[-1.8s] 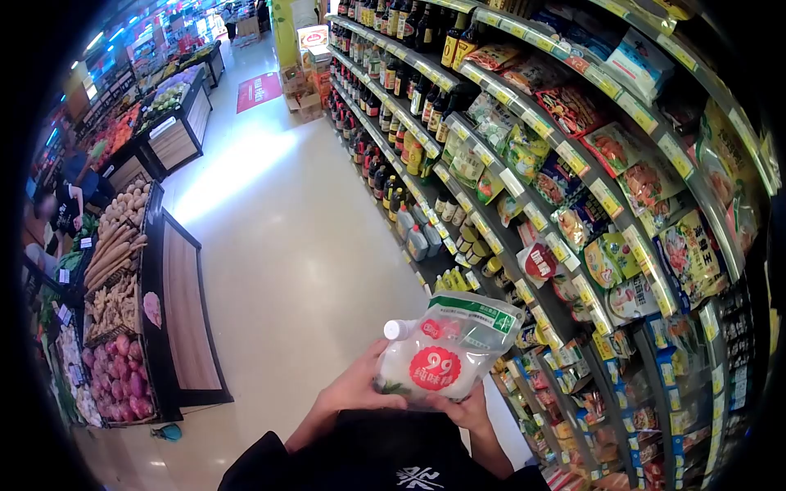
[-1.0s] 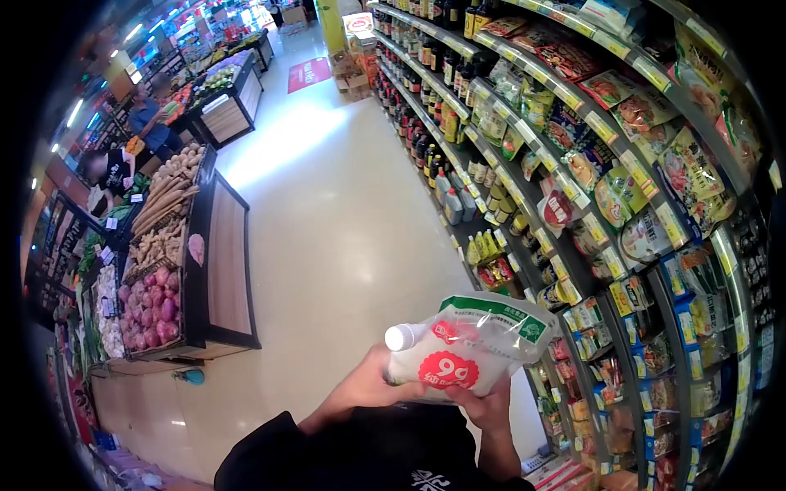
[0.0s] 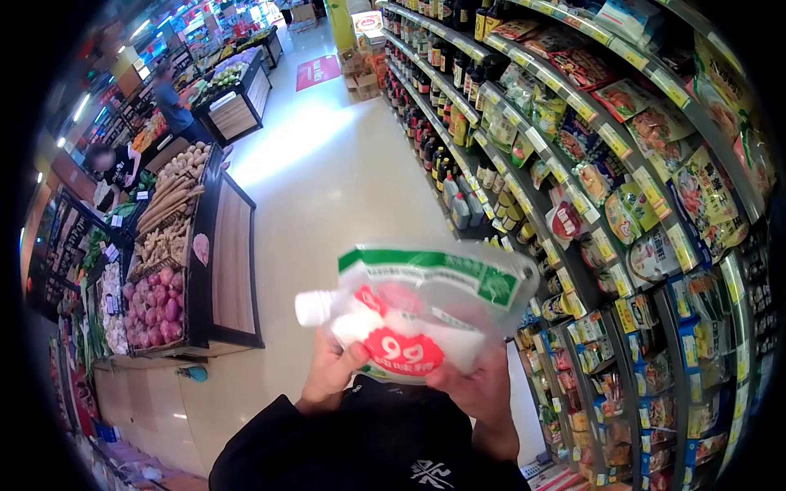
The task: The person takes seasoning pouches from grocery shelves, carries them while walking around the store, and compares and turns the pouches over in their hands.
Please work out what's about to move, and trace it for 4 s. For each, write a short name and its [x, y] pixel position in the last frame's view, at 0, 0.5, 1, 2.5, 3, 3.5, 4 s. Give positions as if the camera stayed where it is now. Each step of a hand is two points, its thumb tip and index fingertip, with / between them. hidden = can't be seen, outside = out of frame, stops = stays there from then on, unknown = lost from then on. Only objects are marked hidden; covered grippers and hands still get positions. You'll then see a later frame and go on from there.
clear spouted seasoning pouch with red 99 label: [415, 322] [420, 297] [440, 299] [402, 299] [406, 290] [437, 312] [580, 443]
left hand: [360, 349]/[369, 301] [334, 373]/[388, 327] [377, 398]/[400, 347] [339, 401]/[370, 332] [310, 403]/[370, 326] [354, 431]/[398, 334] outside/[534, 455]
right hand: [417, 387]/[438, 322] [448, 369]/[437, 340] [476, 386]/[459, 349] [508, 355]/[436, 325] [497, 344]/[442, 325] [532, 378]/[470, 336] [591, 487]/[571, 461]

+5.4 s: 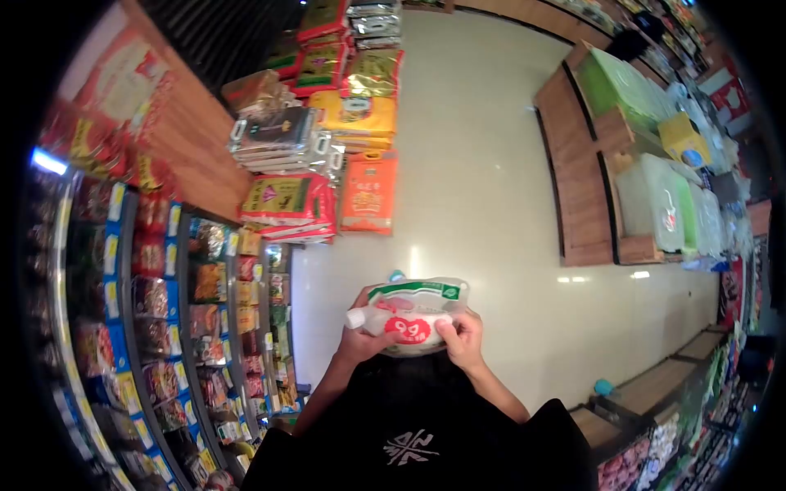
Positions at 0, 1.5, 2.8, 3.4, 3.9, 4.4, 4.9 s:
clear spouted seasoning pouch with red 99 label: [411, 319] [620, 273] [671, 255] [681, 254] [686, 249] [682, 229] [688, 231]
left hand: [404, 335]/[389, 293] [608, 276]/[603, 273] [665, 236]/[658, 247] [678, 247]/[673, 252] [684, 248]/[680, 248] [679, 225]/[676, 215] [680, 224]/[680, 218]
right hand: [433, 325]/[438, 323] [629, 276]/[624, 272] [677, 264]/[675, 264] [682, 264]/[677, 262] [688, 256]/[683, 255] [680, 235]/[678, 241] [686, 234]/[689, 242]

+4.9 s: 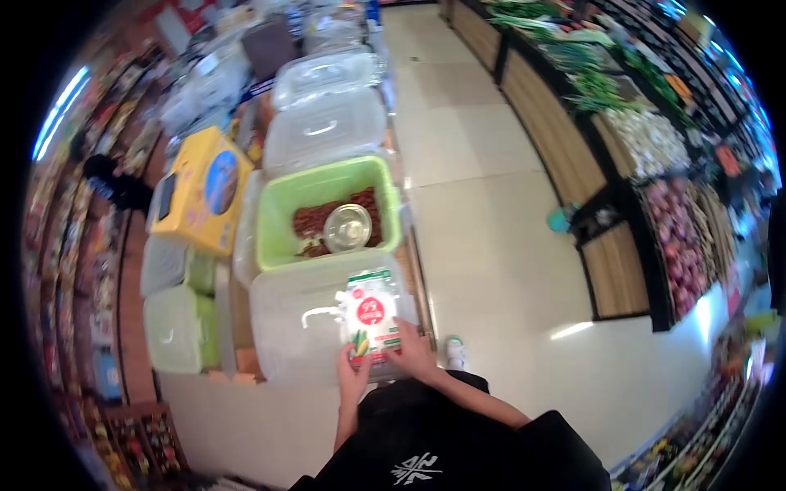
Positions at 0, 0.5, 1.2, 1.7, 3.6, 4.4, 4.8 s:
clear spouted seasoning pouch with red 99 label: [372, 315] [375, 315] [367, 319] [360, 315] [361, 315] [386, 327] [386, 327]
black smartphone: [166, 196] [166, 196] [166, 196] [161, 193] [140, 250] hidden hidden
left hand: [368, 357]/[353, 346] [357, 347]/[350, 345] [168, 199]/[155, 203] [165, 200]/[162, 199] [169, 285]/[156, 276] unknown
right hand: [386, 351]/[398, 319] [391, 355]/[396, 324] [355, 373]/[361, 332] [349, 370]/[353, 328] [349, 366]/[353, 330] unknown

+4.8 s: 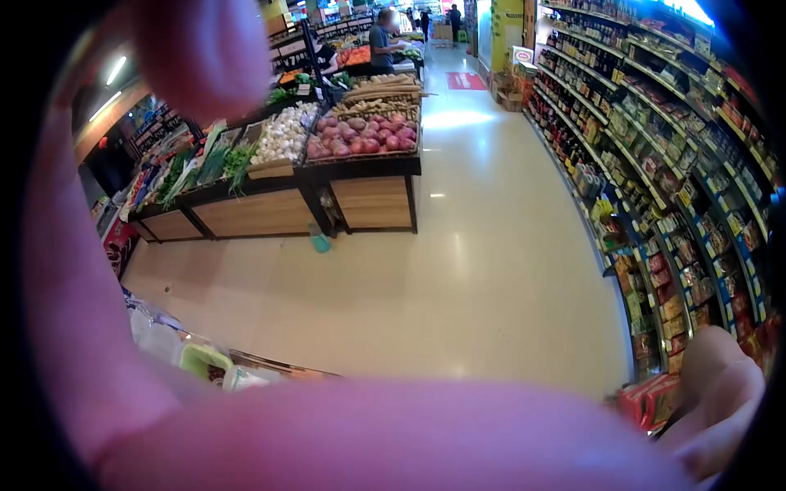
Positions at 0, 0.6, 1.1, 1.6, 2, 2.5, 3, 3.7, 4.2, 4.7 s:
right hand: outside [598, 352]/[603, 342] [619, 354]/[624, 348] [640, 307]/[637, 307] [665, 278]/[663, 277] [669, 267]/[667, 262] [658, 225]/[657, 222] [639, 183]/[642, 183] [666, 169]/[669, 173] [670, 176]/[672, 182]

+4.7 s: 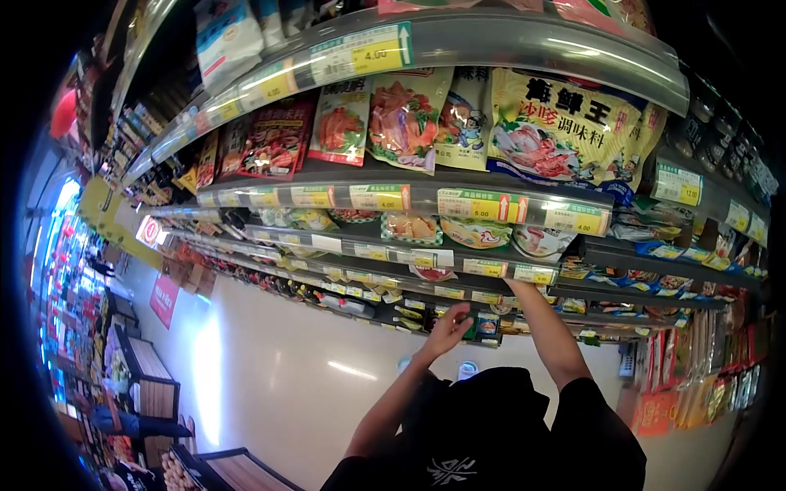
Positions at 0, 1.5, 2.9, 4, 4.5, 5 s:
clear spouted seasoning pouch with red 99 label: hidden hidden [456, 359] [476, 397] [471, 453] outside
left hand: [471, 322]/[467, 307] [472, 285]/[467, 276] [428, 352]/[431, 364] [448, 396]/[453, 397] [442, 437]/[445, 440] outside
right hand: [494, 257]/[502, 250] [508, 299]/[504, 294] [472, 396]/[461, 370] [461, 412]/[467, 406] [446, 466]/[449, 464] outside

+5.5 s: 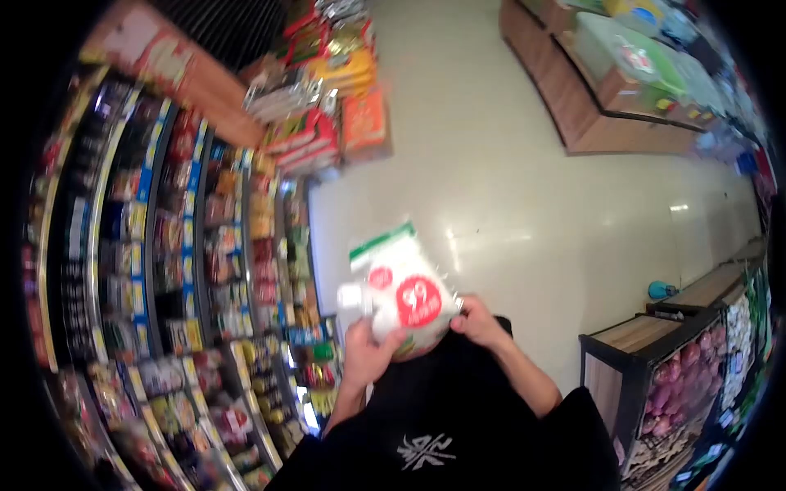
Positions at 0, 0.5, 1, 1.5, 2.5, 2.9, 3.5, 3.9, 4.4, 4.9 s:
clear spouted seasoning pouch with red 99 label: [408, 295] [539, 245] [596, 175] [619, 157] [667, 104] [645, 63] [625, 38] [624, 32] [637, 51] [650, 47]
left hand: [403, 330]/[395, 312] [517, 262]/[513, 254] [577, 172]/[577, 170] [601, 148]/[599, 154] [664, 102]/[658, 96] [640, 61]/[638, 60] [619, 37]/[619, 37] [620, 29]/[620, 29] [629, 42]/[628, 50] [643, 38]/[641, 44]
right hand: [447, 323]/[430, 306] [574, 261]/[547, 251] [623, 185]/[605, 179] [639, 166]/[627, 161] [678, 112]/[672, 111] [653, 66]/[651, 68] [631, 39]/[630, 40] [631, 36]/[629, 41] [640, 50]/[636, 52] [650, 40]/[647, 44]

